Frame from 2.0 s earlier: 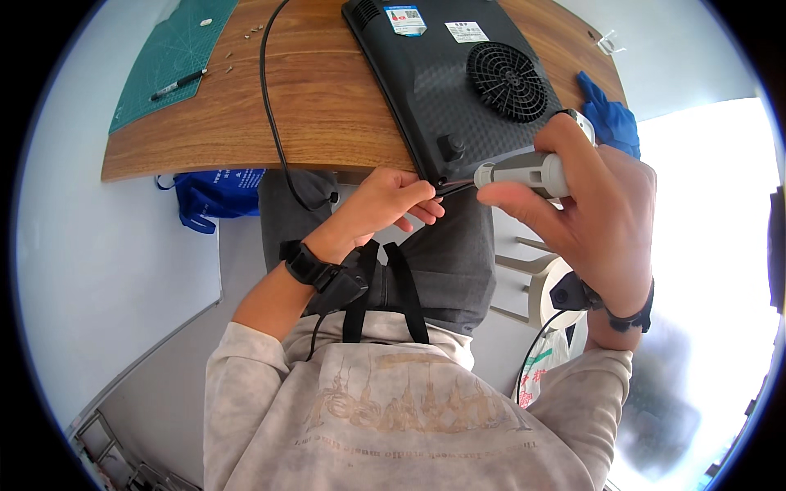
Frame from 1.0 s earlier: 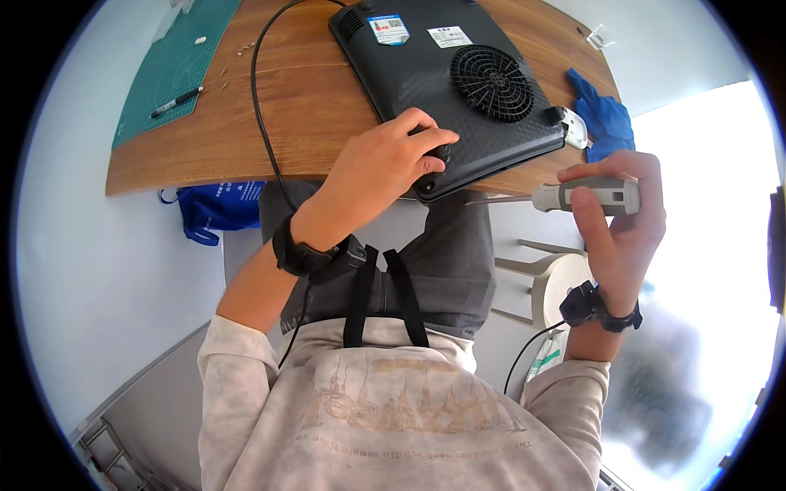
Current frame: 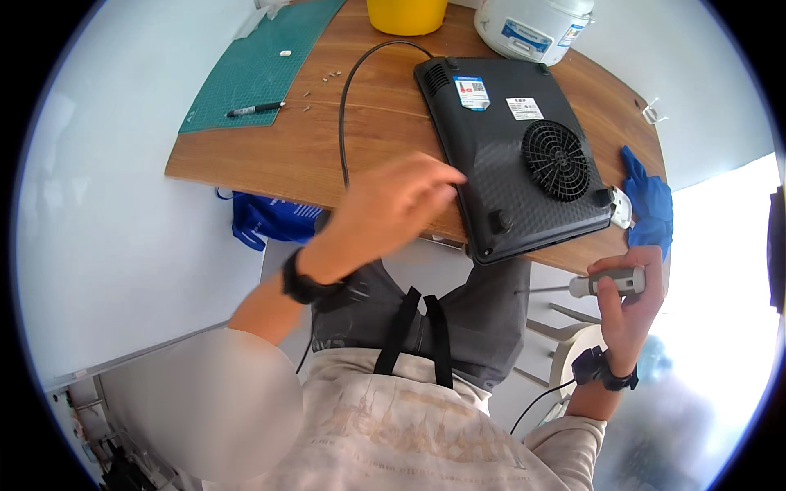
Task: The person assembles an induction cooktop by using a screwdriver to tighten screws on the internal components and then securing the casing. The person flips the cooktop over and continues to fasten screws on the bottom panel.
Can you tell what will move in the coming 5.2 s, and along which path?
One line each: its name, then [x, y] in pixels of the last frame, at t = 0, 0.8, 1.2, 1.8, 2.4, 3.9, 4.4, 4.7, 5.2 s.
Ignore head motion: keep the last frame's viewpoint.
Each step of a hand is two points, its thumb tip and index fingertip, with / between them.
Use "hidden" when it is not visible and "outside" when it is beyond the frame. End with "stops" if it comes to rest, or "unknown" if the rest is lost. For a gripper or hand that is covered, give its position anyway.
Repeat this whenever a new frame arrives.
black induction cooktop: [513, 150] [502, 154] [514, 156] [509, 154] [515, 143] [484, 136] [488, 138] [492, 128] [484, 121]
left hand: [443, 193]/[451, 178] [437, 46]/[433, 43] [436, 51]/[423, 60] [405, 72]/[390, 80] [407, 105]/[383, 121] [418, 239]/[420, 243] [495, 265]/[491, 270] [519, 256]/[510, 264] [532, 246]/[524, 257]
right hand: [605, 279]/[622, 264] [534, 263]/[547, 252] [531, 284]/[550, 249] [555, 254]/[571, 237] [582, 211]/[581, 211] [568, 190]/[587, 165] [569, 167]/[573, 150] [572, 162]/[571, 161] [563, 144]/[560, 128]

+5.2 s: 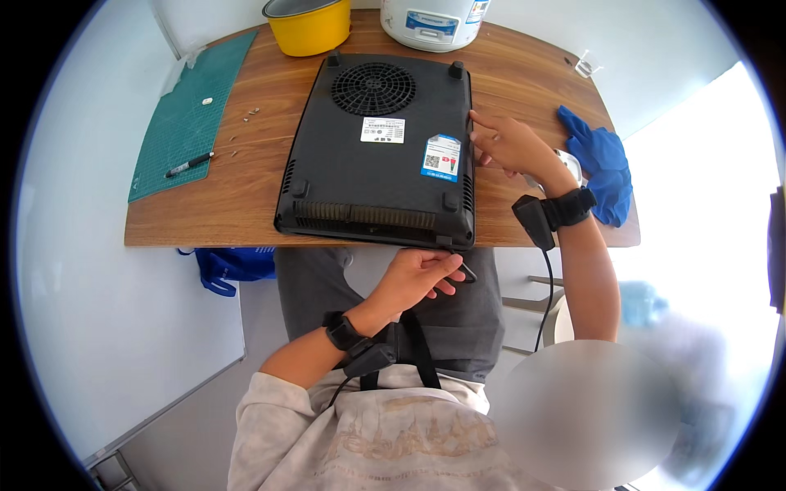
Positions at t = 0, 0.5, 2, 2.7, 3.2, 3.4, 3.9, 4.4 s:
left hand: [459, 258]/[461, 264] [450, 255]/[458, 268] [420, 255]/[429, 273] [320, 250]/[331, 257] [273, 222]/[269, 215] [260, 208]/[261, 204] [228, 136]/[227, 130] [235, 135]/[239, 135]
right hand: [475, 134]/[474, 113] [477, 155]/[474, 131] [460, 264]/[451, 248] [452, 256]/[453, 251] stops

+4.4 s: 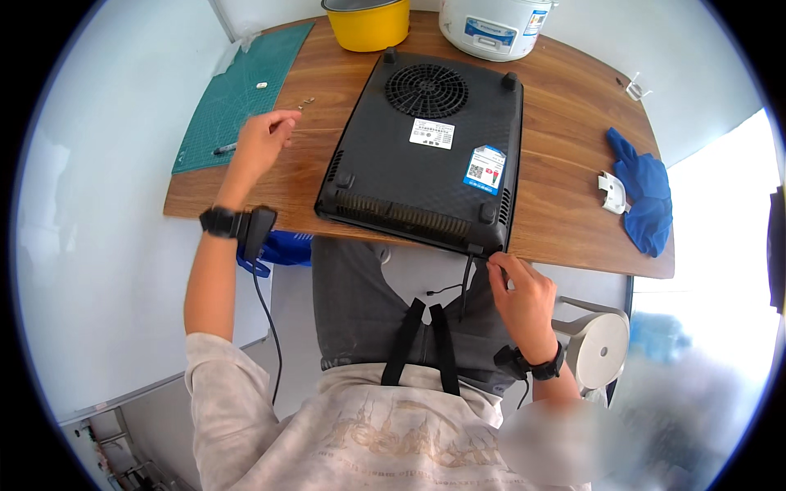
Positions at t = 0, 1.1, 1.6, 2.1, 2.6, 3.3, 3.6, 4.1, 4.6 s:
small silver screw: [298, 115] [324, 202] [323, 205] hidden hidden hidden hidden hidden hidden
small silver screw: [306, 102] [306, 102] [306, 102] [306, 102] [306, 102] [303, 100] [298, 93] [351, 188] [434, 263]
left hand: [292, 122]/[295, 122] [319, 207]/[317, 201] [314, 212]/[315, 204] [313, 214]/[316, 203] [285, 141]/[288, 133] [301, 97]/[300, 98] [296, 94]/[293, 95] [344, 184]/[345, 182] [428, 271]/[422, 242]
right hand: [495, 266]/[495, 262] [497, 266]/[498, 261] [496, 266]/[498, 261] [497, 265]/[498, 261] [497, 264]/[498, 261] [496, 265]/[497, 262] [495, 266]/[497, 262] [496, 264]/[497, 261] [478, 291]/[480, 268]

